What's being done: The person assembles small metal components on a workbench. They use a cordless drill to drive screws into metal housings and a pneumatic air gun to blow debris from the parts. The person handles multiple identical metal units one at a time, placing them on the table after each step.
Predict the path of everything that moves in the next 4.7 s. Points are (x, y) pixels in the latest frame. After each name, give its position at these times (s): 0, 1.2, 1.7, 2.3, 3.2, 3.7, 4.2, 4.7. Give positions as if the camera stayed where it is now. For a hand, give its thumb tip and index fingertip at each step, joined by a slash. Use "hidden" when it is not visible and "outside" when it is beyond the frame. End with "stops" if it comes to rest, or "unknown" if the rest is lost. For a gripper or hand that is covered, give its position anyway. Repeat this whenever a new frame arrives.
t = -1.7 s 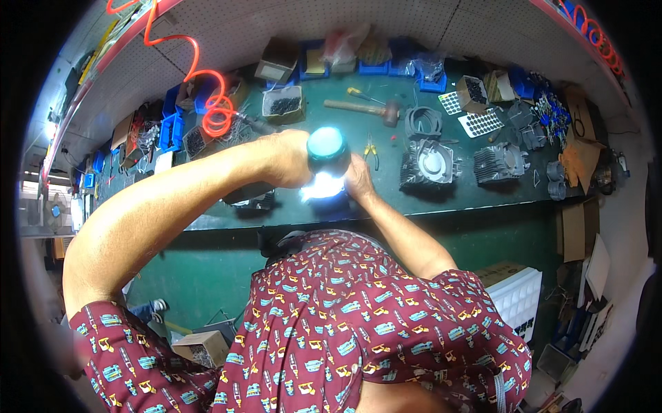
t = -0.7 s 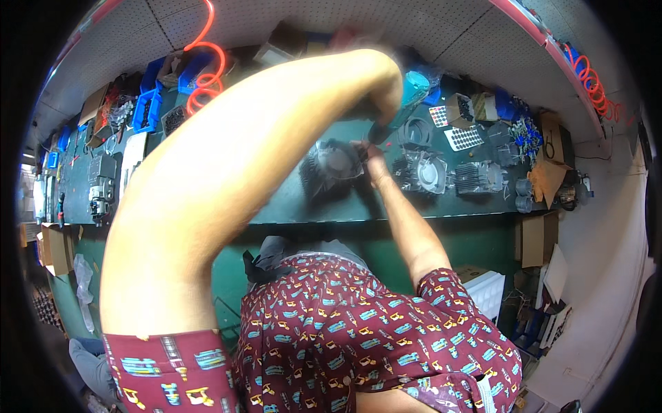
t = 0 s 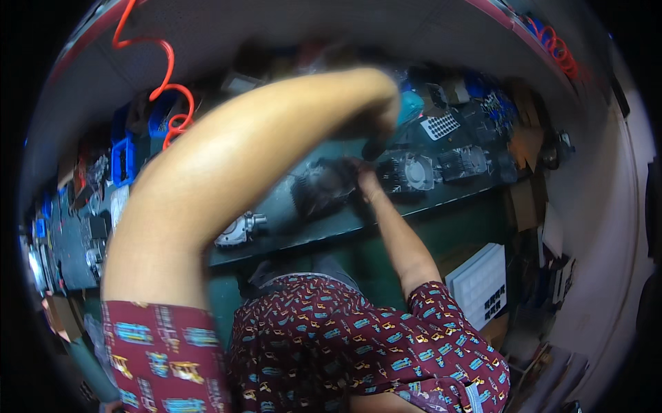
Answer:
teal cordless drill: (407, 109) (303, 232) (273, 236) (254, 249) (303, 229) (296, 218) (251, 242) (227, 291)
finned metal housing: (324, 186) (298, 208) (293, 212) (297, 211) (305, 211) (295, 219) stops
left hand: (377, 137)/(367, 130) (278, 249)/(281, 223) (265, 262)/(259, 249) (257, 279)/(261, 251) (278, 252)/(267, 238) (279, 251)/(271, 234) (261, 272)/(257, 248) (254, 305)/(240, 286)
right hand: (354, 161)/(341, 159) (322, 197)/(315, 189) (315, 201)/(311, 188) (322, 213)/(315, 200) (318, 221)/(311, 209) (308, 219)/(305, 205) (311, 207)/(312, 196) (315, 199)/(307, 196)

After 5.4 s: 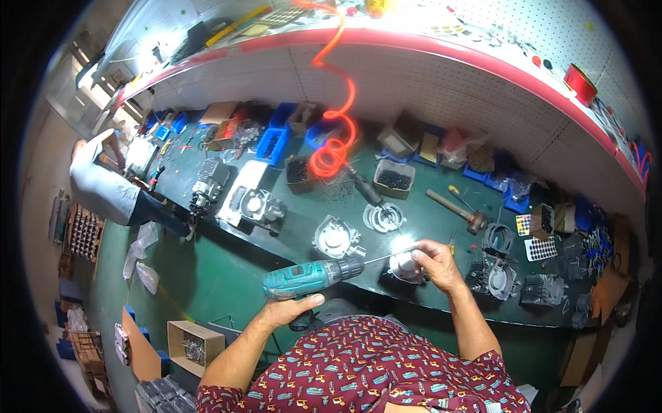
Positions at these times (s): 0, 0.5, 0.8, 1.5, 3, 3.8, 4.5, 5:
teal cordless drill: (305, 279) (247, 247) (211, 228) (204, 212) (205, 204) (201, 207) (206, 205) (209, 205)
small black screw: (416, 249) (349, 233) (291, 219) (266, 173) (257, 171) (257, 181) (263, 190) (269, 198)
left hand: (321, 299)/(318, 280) (256, 267)/(261, 251) (216, 245)/(222, 232) (200, 218)/(215, 224) (201, 207)/(213, 213) (197, 210)/(208, 218) (200, 208)/(211, 217) (204, 208)/(214, 217)
right hand: (413, 254)/(408, 250) (347, 238)/(346, 234) (288, 219)/(289, 222) (232, 180)/(234, 177) (260, 163)/(262, 164) (263, 176)/(269, 179) (273, 180)/(275, 180) (272, 184)/(275, 182)

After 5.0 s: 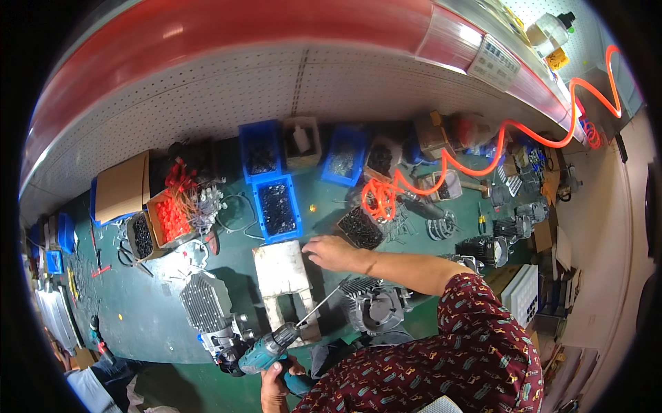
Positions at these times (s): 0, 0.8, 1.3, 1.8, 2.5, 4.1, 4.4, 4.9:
teal cordless drill: (267, 351) (282, 344) (277, 353) (273, 352) (271, 354) (444, 320) (448, 307) (464, 274)
small black screw: (345, 282) (366, 278) (350, 276) (342, 274) (336, 273) (512, 292) (506, 285) (494, 250)
left hand: (277, 365)/(290, 357) (293, 356)/(305, 350) (284, 366)/(297, 360) (281, 363)/(294, 357) (281, 365)/(296, 359) (451, 335)/(440, 326) (455, 322)/(445, 311) (468, 287)/(462, 281)
right hand: (313, 258)/(306, 251) (327, 241)/(325, 238) (271, 172)/(263, 172) (275, 154)/(275, 154) (269, 150)/(269, 149) (515, 293)/(512, 289) (511, 286)/(509, 281) (491, 259)/(493, 254)

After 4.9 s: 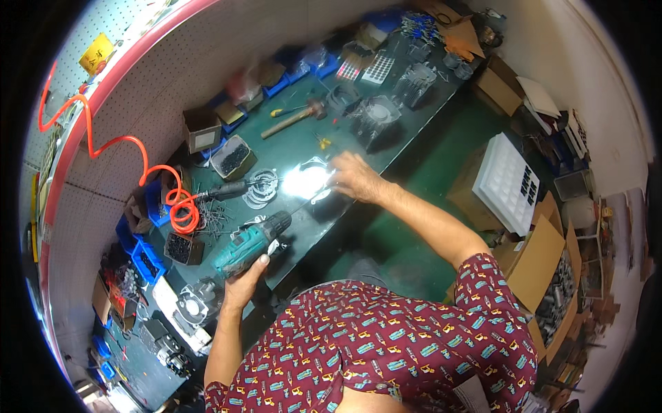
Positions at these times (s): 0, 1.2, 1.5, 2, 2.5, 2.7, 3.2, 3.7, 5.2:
teal cordless drill: (248, 247) (274, 196) (274, 205) (280, 222) (280, 220) (288, 187) (310, 147) (302, 161) (280, 160)
black pneumatic driver with orange coiled hose: (229, 191) (229, 191) (229, 191) (229, 191) (229, 191) (229, 191) hidden hidden (224, 209)
left hand: (265, 259)/(259, 253) (289, 215)/(288, 190) (288, 222)/(284, 199) (298, 235)/(289, 216) (299, 232)/(288, 217) (295, 208)/(280, 201) (308, 176)/(297, 160) (309, 187)/(299, 173) (219, 204)/(216, 209)
right hand: (337, 191)/(332, 185) (321, 164)/(311, 158) (322, 164)/(311, 158) (320, 163)/(311, 156) (319, 163)/(311, 158) (319, 164)/(311, 157) (318, 168)/(310, 164) (314, 169)/(308, 162) (322, 176)/(315, 166)

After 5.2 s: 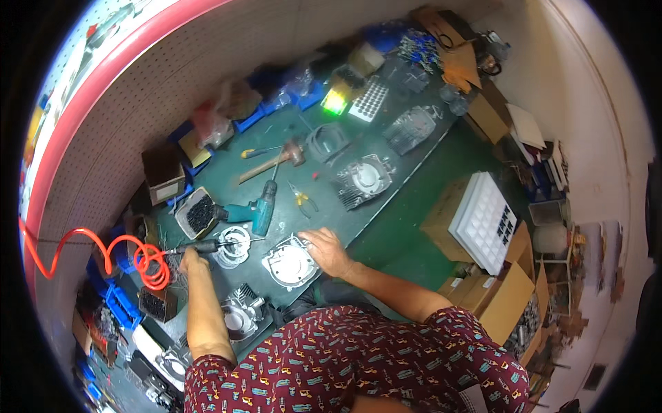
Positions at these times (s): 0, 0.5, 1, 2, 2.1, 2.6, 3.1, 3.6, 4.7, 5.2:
finned metal housing: (292, 262) (293, 262) (289, 262) (293, 259) (293, 258) (294, 258) (305, 253) (299, 255) (292, 260) (292, 260)
black pneumatic driver with orange coiled hose: (200, 248) (196, 240) (164, 282) (248, 308) (248, 307) (263, 307) (301, 275) (281, 281) (246, 330) (245, 305)
left hand: (193, 243)/(190, 246) (192, 230)/(190, 231) (157, 277)/(149, 261) (271, 281)/(257, 286) (274, 280)/(258, 285) (289, 278)/(273, 283) (322, 261)/(316, 251) (315, 259)/(306, 258) (265, 302)/(251, 306) (272, 287)/(256, 281)
right hand: (310, 247)/(302, 234) (310, 247)/(304, 233) (307, 269)/(293, 233) (315, 270)/(295, 231) stops

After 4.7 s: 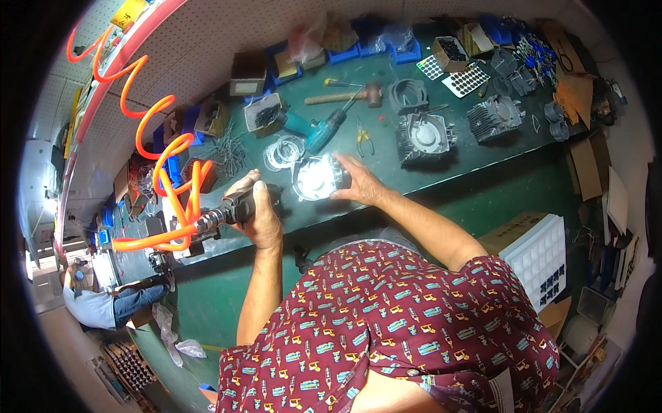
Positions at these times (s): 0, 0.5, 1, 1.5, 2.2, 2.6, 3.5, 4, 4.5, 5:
black pneumatic driver with orange coiled hose: (238, 208) (249, 187) (245, 178) (241, 182) (244, 180) (246, 179) (265, 153) (262, 147) (235, 212) (253, 211)
left hand: (260, 184)/(246, 180) (274, 175)/(263, 163) (269, 165)/(260, 158) (269, 168)/(259, 167) (269, 160)/(257, 154) (271, 158)/(258, 153) (293, 147)/(284, 137) (290, 138)/(282, 133) (264, 196)/(251, 188) (282, 198)/(267, 184)

